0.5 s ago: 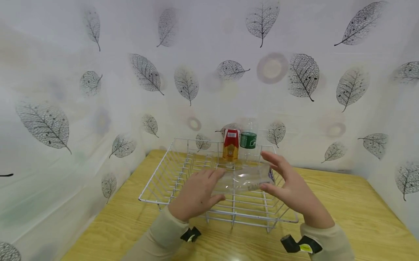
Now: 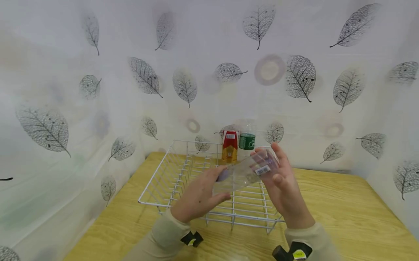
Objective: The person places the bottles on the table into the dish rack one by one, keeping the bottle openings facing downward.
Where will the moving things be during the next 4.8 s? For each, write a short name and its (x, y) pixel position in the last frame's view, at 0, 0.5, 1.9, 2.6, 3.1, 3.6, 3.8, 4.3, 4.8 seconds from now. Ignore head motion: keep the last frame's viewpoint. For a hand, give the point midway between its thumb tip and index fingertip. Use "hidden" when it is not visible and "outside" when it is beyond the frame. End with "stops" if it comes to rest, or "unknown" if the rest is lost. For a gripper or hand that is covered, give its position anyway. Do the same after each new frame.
clear plastic bottle with purple markings: (244, 173) (252, 178) (266, 176) (274, 170) (272, 163) (270, 152) (268, 149) (266, 147) hidden
left hand: (231, 182) (240, 189) (189, 174) (163, 171) (159, 171) stops
right hand: (272, 157) (264, 162) (279, 157) (288, 152) (282, 143) (279, 131) (277, 129) (272, 128) unknown

